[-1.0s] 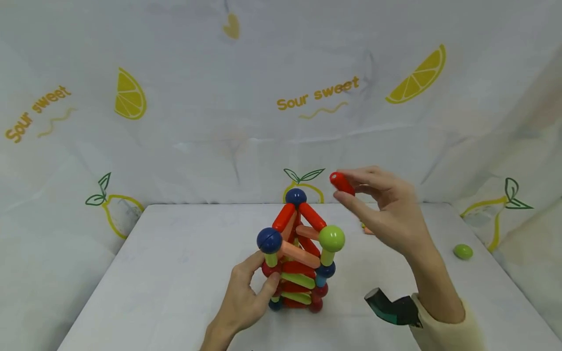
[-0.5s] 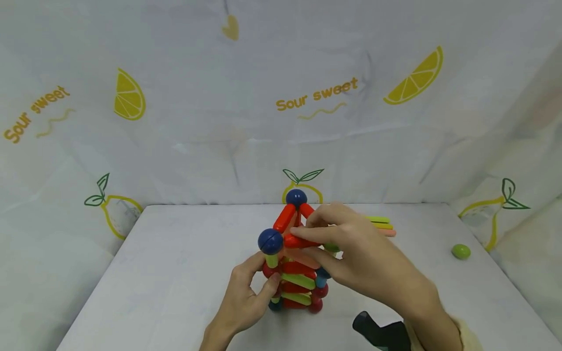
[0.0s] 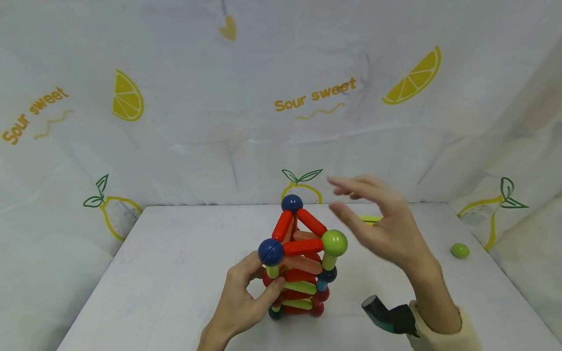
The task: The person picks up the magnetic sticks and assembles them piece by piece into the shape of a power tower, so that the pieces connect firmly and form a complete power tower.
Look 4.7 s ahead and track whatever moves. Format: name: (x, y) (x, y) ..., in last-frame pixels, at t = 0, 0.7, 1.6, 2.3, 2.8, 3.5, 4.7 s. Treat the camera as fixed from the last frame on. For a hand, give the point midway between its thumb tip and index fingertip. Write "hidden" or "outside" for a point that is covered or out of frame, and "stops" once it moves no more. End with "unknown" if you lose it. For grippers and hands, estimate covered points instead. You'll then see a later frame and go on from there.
long peach magnetic stick: (372, 232) (371, 231) (324, 208) (317, 209) stops
long yellow magnetic stick: (370, 226) (370, 226) (370, 226) (370, 226) (370, 226) (329, 172) (305, 216)
right hand: (335, 202) (378, 238) (326, 201) (366, 184) (379, 231) (340, 173) (319, 186)

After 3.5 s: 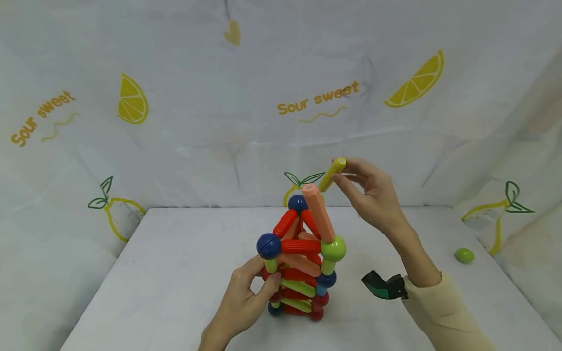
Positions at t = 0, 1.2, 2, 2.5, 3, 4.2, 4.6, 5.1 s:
magnetic stick and ball tower: (299, 267) (299, 268) (312, 278) (311, 278) (317, 273) (316, 269) stops
long yellow magnetic stick: (331, 175) (308, 219) stops
long lime green magnetic stick: hidden hidden (373, 215) (370, 226) (369, 199) (344, 222) stops
left hand: (289, 268) (290, 267) (292, 273) (299, 282) (313, 278) stops
right hand: (342, 176) (321, 188) (372, 222) (374, 227) (374, 190) (345, 218) (397, 190) (449, 248)

